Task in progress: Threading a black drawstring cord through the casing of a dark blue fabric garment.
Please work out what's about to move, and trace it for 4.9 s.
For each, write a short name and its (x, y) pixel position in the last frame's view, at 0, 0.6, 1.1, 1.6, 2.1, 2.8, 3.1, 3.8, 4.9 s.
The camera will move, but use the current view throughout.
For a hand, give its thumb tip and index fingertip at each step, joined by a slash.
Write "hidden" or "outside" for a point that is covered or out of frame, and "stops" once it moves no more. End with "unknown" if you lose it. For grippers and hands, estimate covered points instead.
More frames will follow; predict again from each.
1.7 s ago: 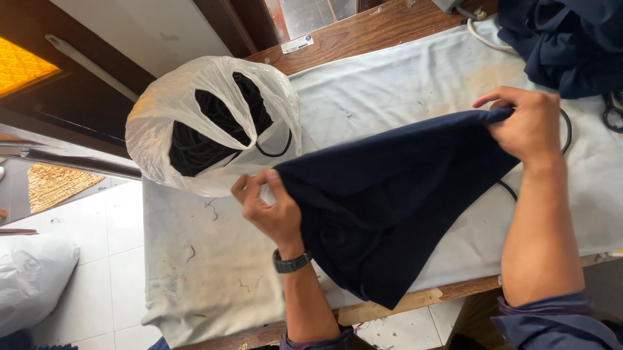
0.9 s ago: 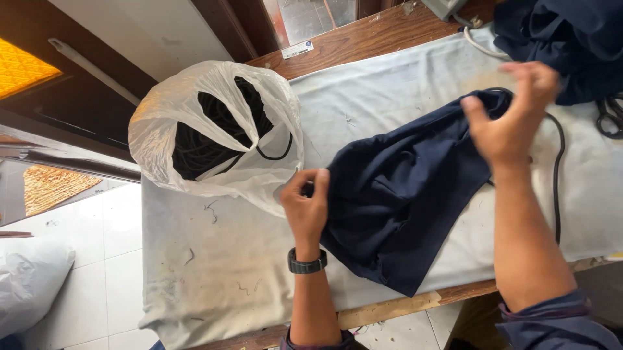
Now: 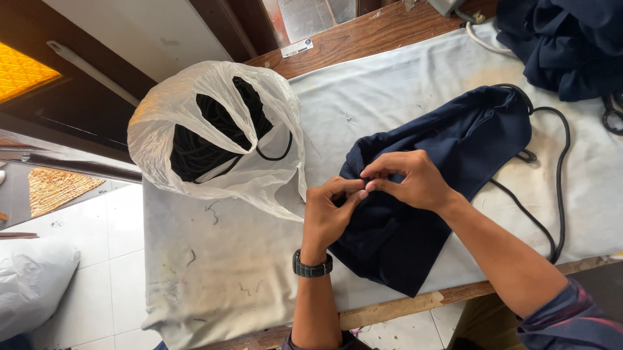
left hand: (366, 192)/(364, 182) (367, 186)/(358, 176) (370, 192)/(363, 174) (359, 187)/(360, 183) (371, 201)/(369, 194) (373, 206)/(365, 185) (368, 202)/(368, 196) (373, 213)/(364, 194) (364, 196)/(359, 191)
right hand: (364, 183)/(362, 175) (364, 180)/(361, 179) (363, 182)/(372, 178) (363, 195)/(367, 189) (370, 200)/(372, 199) (369, 202)/(366, 205) (369, 205)/(370, 205) (366, 208)/(358, 213) (372, 190)/(369, 193)

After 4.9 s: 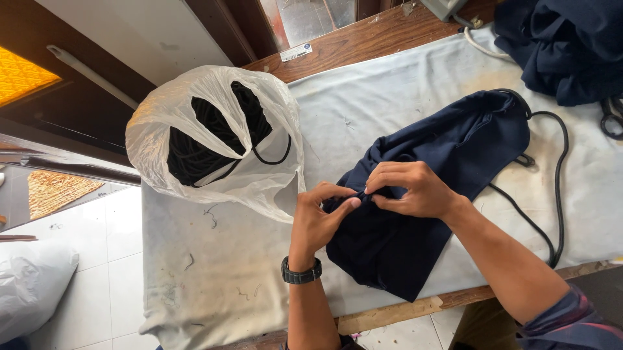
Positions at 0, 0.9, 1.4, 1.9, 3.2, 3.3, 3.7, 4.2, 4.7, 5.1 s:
left hand: (361, 200)/(356, 195) (361, 197)/(362, 194) (362, 192)/(356, 187) (360, 193)/(361, 188) (352, 191)/(354, 182) (351, 191)/(354, 186) (356, 192)/(357, 192) (363, 192)/(359, 186) (368, 200)/(362, 198) (374, 214)/(367, 205)
right hand: (369, 194)/(366, 197) (366, 198)/(360, 197) (366, 190)/(360, 187) (367, 194)/(365, 197) (369, 190)/(370, 190) (370, 188)/(373, 190) (374, 184)/(381, 191) (372, 185)/(384, 196) (367, 200)/(366, 200) (369, 203)/(364, 208)

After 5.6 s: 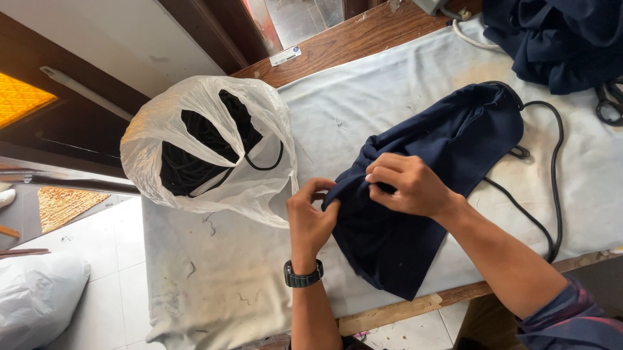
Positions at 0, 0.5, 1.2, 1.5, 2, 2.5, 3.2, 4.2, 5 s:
dark blue fabric hood: (438, 170) (411, 207) (414, 219) (414, 220) (412, 209) (403, 202) (406, 221) (410, 219) (410, 216)
left hand: (337, 200)/(338, 186) (335, 227)/(320, 252) (358, 192)/(357, 189) (361, 196)/(360, 194) (329, 182)/(329, 184) (292, 179)/(296, 182) (350, 180)/(352, 180) (351, 187)/(352, 190) (345, 185)/(347, 187)
right hand: (365, 180)/(372, 186) (388, 169)/(400, 174) (363, 192)/(366, 189) (362, 197)/(362, 190) (368, 180)/(366, 174) (414, 158)/(423, 144) (351, 180)/(346, 167) (357, 185)/(362, 185) (361, 177)/(362, 177)

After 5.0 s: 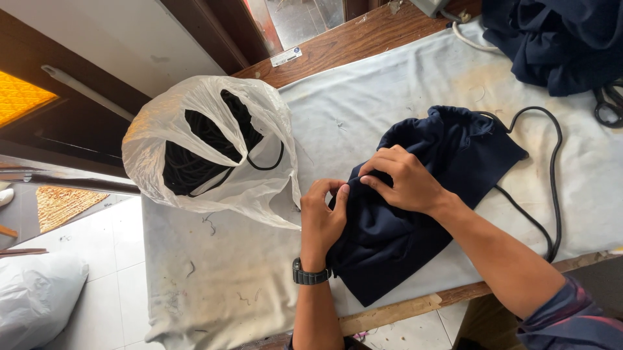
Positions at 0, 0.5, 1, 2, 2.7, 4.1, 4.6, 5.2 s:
right hand: (362, 178)/(363, 177) (358, 182)/(359, 181) (365, 173)/(365, 174) (355, 191)/(351, 184) (358, 191)/(359, 190) (366, 183)/(367, 185) (366, 187)/(366, 190) (361, 194)/(362, 188)

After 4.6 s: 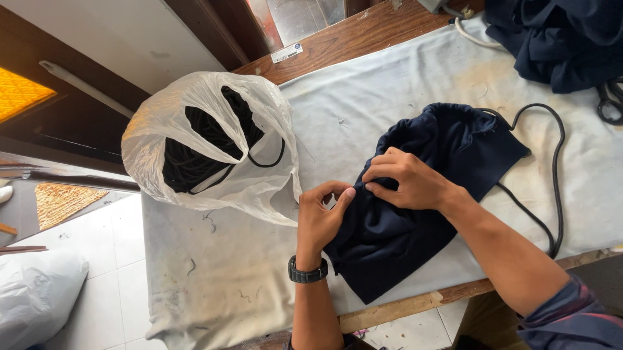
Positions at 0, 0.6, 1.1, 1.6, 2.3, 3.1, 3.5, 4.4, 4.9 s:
dark blue fabric hood: (414, 216) (415, 215) (414, 207) (414, 217) (413, 217) (413, 200) (413, 204) (413, 215) (413, 209)
left hand: (356, 187)/(355, 189) (355, 189)/(355, 195) (350, 186)/(350, 191) (355, 187)/(355, 191) (355, 186)/(356, 189) (342, 178)/(343, 190) (355, 182)/(355, 188) (359, 188)/(358, 188) (358, 187)/(357, 189)
right hand: (368, 184)/(367, 187) (362, 191)/(363, 185) (368, 172)/(366, 160) (361, 192)/(361, 190) (360, 187)/(368, 188) (387, 145)/(393, 143) (366, 166)/(363, 158) (358, 186)/(365, 186) (363, 181)/(368, 177)

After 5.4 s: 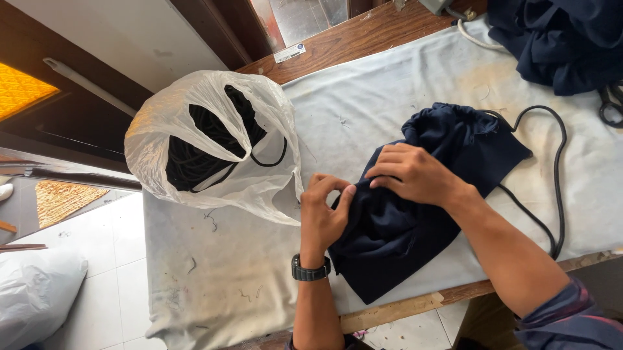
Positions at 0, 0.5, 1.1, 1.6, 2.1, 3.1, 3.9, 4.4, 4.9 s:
dark blue fabric hood: (414, 210) (417, 218) (416, 215) (415, 218) (418, 203) (416, 215) (419, 201) (417, 212) (427, 196)
left hand: (353, 186)/(352, 190) (361, 186)/(359, 190) (359, 187)/(357, 191) (358, 187)/(358, 190) (339, 184)/(339, 188) (359, 183)/(358, 186) (342, 179)/(342, 185) (360, 185)/(355, 187) (368, 211)/(364, 209)
right hand: (364, 183)/(372, 179) (361, 191)/(362, 187) (363, 183)/(368, 187) (364, 185)/(369, 189) (385, 165)/(388, 158) (368, 182)/(368, 182) (392, 150)/(397, 151) (368, 180)/(372, 181) (409, 126)/(410, 129)

